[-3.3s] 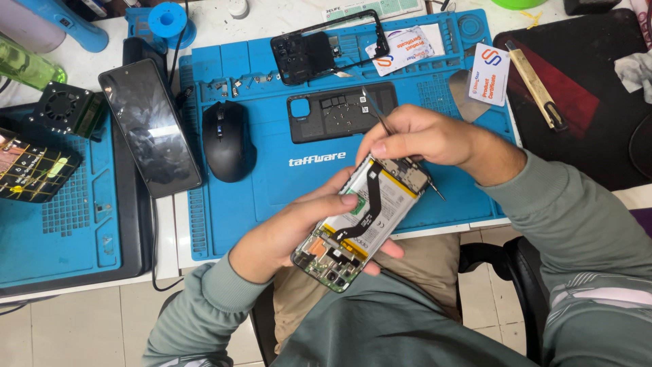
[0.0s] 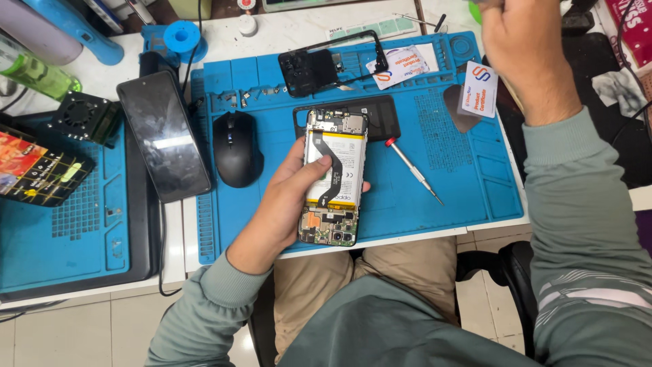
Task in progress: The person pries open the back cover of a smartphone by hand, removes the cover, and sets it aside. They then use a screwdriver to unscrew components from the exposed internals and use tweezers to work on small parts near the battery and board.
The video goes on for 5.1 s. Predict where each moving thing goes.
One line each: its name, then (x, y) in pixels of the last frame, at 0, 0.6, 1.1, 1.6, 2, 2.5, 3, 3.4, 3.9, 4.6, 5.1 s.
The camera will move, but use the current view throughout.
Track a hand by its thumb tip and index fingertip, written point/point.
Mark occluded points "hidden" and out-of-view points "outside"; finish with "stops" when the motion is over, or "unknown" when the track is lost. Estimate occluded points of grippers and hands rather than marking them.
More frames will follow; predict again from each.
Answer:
opened smartphone with exposed battery: (333, 177) (336, 176) (336, 176) (338, 178) (337, 175) (339, 176) (344, 179) (344, 185) (344, 180) (342, 174) (341, 181)
metal tweezers: hidden (459, 25) (474, 89) (493, 168) (513, 249) (505, 169) (469, 108) (471, 119) (468, 130) (448, 191) (435, 192)
left hand: (326, 159)/(337, 136) (329, 159)/(341, 135) (331, 159)/(340, 140) (333, 158)/(343, 139) (330, 156)/(340, 135) (335, 158)/(341, 132) (337, 157)/(344, 131) (336, 154)/(351, 137) (338, 154)/(346, 135) (336, 152)/(341, 129) (334, 149)/(347, 133)
right hand: (490, 6)/(486, 4) (474, 23)/(453, 14) unknown

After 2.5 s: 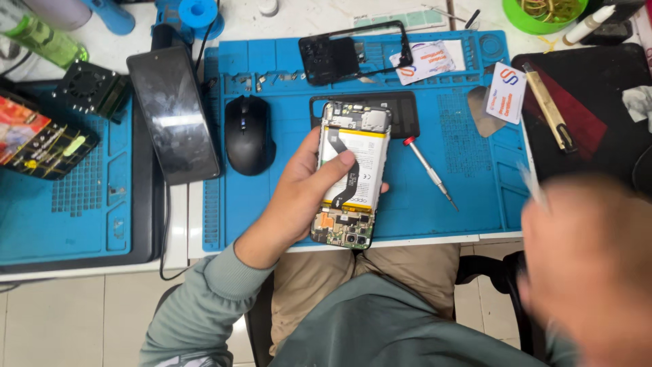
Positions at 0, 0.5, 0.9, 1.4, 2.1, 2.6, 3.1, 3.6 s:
metal tweezers: (534, 188) (497, 118) (501, 130) (497, 142) (466, 202) (451, 202) (459, 181) (480, 165)
left hand: (349, 157)/(356, 130) (351, 156)/(360, 130) (351, 154)/(367, 136) (353, 154)/(362, 133) (350, 151)/(357, 127) (349, 147)/(362, 131) (346, 146)/(365, 140) (348, 153)/(341, 102)
right hand: (573, 335)/(550, 304) (442, 126)/(463, 100) (448, 143)/(481, 118) (441, 150)/(471, 119) (411, 163)/(429, 160) (407, 164)/(416, 165) (413, 153)/(422, 155) (425, 151)/(439, 146)

